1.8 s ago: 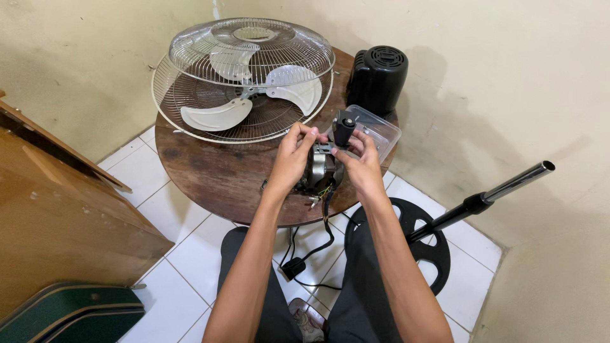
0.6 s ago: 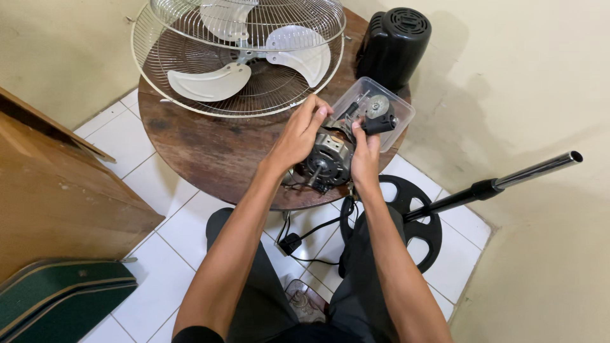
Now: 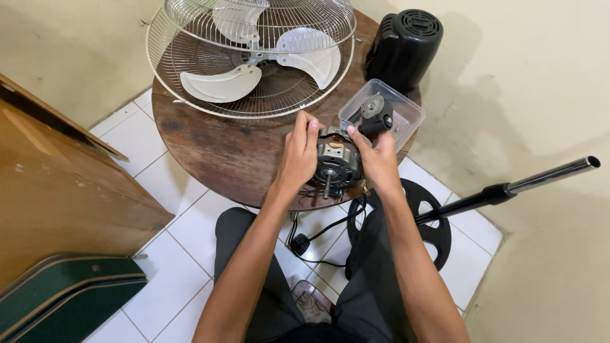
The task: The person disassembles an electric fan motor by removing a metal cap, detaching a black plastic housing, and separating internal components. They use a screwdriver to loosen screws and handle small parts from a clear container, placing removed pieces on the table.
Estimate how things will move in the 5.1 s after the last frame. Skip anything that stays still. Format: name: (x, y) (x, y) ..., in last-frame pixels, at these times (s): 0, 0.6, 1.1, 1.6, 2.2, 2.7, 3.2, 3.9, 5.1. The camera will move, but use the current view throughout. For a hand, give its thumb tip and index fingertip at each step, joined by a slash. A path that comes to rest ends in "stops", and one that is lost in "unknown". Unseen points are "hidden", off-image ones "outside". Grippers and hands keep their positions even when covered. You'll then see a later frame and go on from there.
metal fan motor: (335, 162) (328, 171) (327, 176) (322, 172) (332, 170) stops
black plastic neck housing with metal bracket: (376, 121) (367, 124) (336, 127) (340, 126) (385, 117) (394, 116) (403, 109) (426, 98) (399, 97)
black-handled screwdriver: (355, 115) (355, 115) (355, 115) (355, 115) (355, 115) (355, 115) (355, 115) hidden (371, 77)
small metal screw: hidden hidden hidden hidden (330, 126) (359, 123) (367, 120) (395, 100) hidden
left hand: (314, 119)/(316, 126) (311, 125)/(311, 130) (310, 127)/(309, 131) (305, 118)/(304, 118) (332, 129)/(328, 121) (356, 126)/(360, 118) (365, 122)/(367, 100) (364, 110)/(367, 106) (406, 112)/(380, 89)
right hand: (352, 131)/(356, 125) (348, 146)/(353, 114) (324, 150)/(345, 119) (321, 145)/(356, 118) (369, 131)/(399, 110) (375, 132)/(373, 117) (371, 130)/(374, 117) (398, 111)/(401, 103) (366, 133)/(371, 121)

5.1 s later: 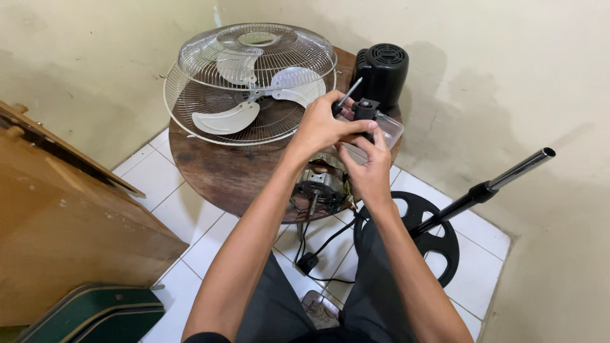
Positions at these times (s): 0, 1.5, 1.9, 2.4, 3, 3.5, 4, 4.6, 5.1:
black plastic neck housing with metal bracket: (365, 114) (316, 144) (318, 144) (321, 141) (320, 139) (320, 137) (318, 142) (317, 141) (323, 143)
black-handled screwdriver: (342, 101) (292, 137) (292, 138) (295, 136) (294, 135) (295, 135) (294, 142) (293, 141) (297, 146)
left hand: (372, 127)/(350, 110) (312, 155)/(312, 131) (313, 156)/(314, 132) (317, 156)/(319, 131) (315, 155)/(317, 129) (316, 153)/(316, 129) (317, 157)/(312, 134) (318, 152)/(308, 134) (317, 153)/(312, 141)
right hand: (341, 147)/(344, 137) (341, 153)/(336, 143) (331, 156)/(326, 157) (331, 148)/(326, 152) (332, 151)/(324, 152) (327, 146)/(327, 143) (325, 154)/(323, 146) (322, 158)/(323, 155) (307, 183)/(323, 159)

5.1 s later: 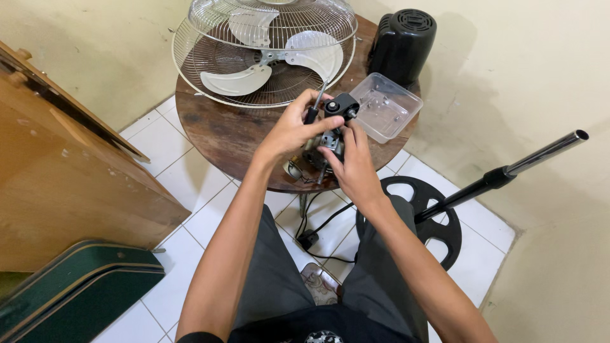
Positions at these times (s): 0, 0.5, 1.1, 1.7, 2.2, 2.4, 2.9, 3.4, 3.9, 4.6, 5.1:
black plastic neck housing with metal bracket: (341, 109) (354, 119) (340, 108) (337, 109) (345, 110) stops
black-handled screwdriver: (313, 111) (310, 138) (307, 134) (308, 135) (308, 133) (296, 130) (305, 114) (310, 114) (305, 116) (303, 114) (307, 124)
left hand: (334, 118)/(329, 106) (326, 173)/(330, 126) (336, 158)/(314, 127) (335, 158)/(312, 130) (338, 162)/(314, 129) (315, 131)/(316, 118) (325, 122)/(323, 116) (327, 125)/(326, 123) (326, 123)/(321, 128) (327, 122)/(325, 123) (303, 128)/(310, 120)
right hand: (321, 150)/(339, 126) (336, 158)/(346, 131) (338, 146)/(338, 126) (320, 141)/(334, 125) (340, 141)/(335, 118) (341, 142)/(336, 121) (341, 140)/(338, 124) (338, 142)/(343, 130) (328, 136)/(341, 128) stops

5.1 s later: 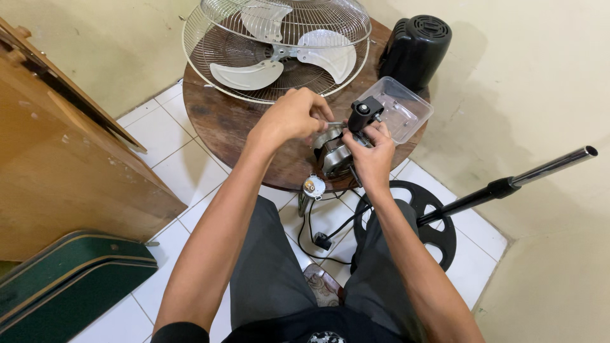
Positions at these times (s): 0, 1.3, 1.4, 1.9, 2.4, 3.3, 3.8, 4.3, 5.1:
black-handled screwdriver: (324, 123) hidden hidden (362, 83) (361, 84) (358, 87) (353, 92) stops
left hand: (320, 127)/(326, 119) (337, 123)/(333, 102) (336, 113)/(335, 95) (374, 100)/(368, 69) (371, 90)/(378, 60) (365, 92)/(370, 70) (365, 94)/(365, 72) (365, 91)/(365, 74) (357, 88)/(368, 68)
right hand: (345, 134)/(347, 122) (345, 135)/(348, 126) (345, 135)/(349, 129) (346, 134)/(352, 131) (345, 134)/(352, 129) (345, 143)/(353, 133) (344, 140)/(356, 135) (343, 141)/(353, 137) (342, 142)/(350, 132)

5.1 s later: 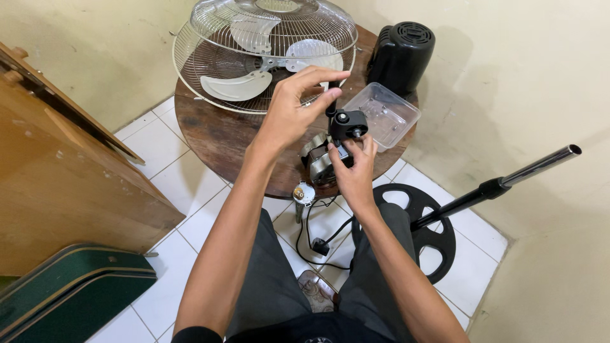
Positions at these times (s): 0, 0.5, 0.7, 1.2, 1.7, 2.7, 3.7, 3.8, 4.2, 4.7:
black-handled screwdriver: (332, 101) (330, 102) (327, 103) (328, 106) (328, 105) (331, 105) (321, 94) (318, 94) hidden hidden
left hand: (336, 96)/(345, 77) (336, 93)/(344, 74) (339, 97)/(341, 75) (337, 95)/(339, 77) (336, 90)/(337, 77) (345, 102)/(341, 82) (335, 92)/(337, 78) (331, 86)/(334, 80) (304, 63)/(316, 97) (313, 56)/(316, 96)

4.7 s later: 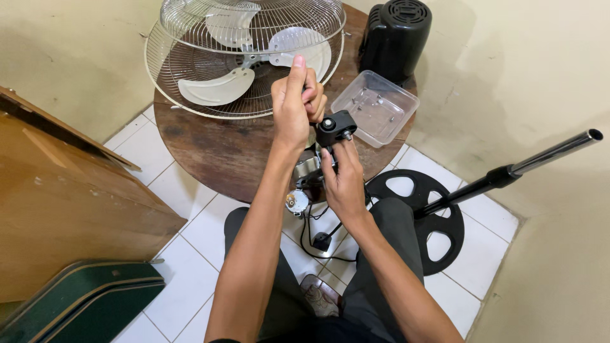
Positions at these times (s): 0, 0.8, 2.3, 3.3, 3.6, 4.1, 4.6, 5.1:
black plastic neck housing with metal bracket: (335, 128) (320, 129) (325, 131) (339, 124) (346, 128) stops
black-handled screwdriver: hidden hidden hidden hidden (310, 83) (320, 88) (316, 102) hidden
left hand: (292, 59)/(301, 101) (272, 63)/(281, 104) (290, 57)/(295, 98) (309, 64)/(310, 103) (326, 67)/(321, 77) (339, 89)/(326, 75) (328, 91)/(333, 76) (305, 57)/(318, 98)
right hand: (324, 151)/(326, 144) (316, 151)/(316, 149) (307, 160)/(336, 115) (353, 123)/(348, 111) (360, 132)/(363, 122) (359, 134)/(363, 125) (358, 133)/(358, 123) (354, 133)/(355, 120)

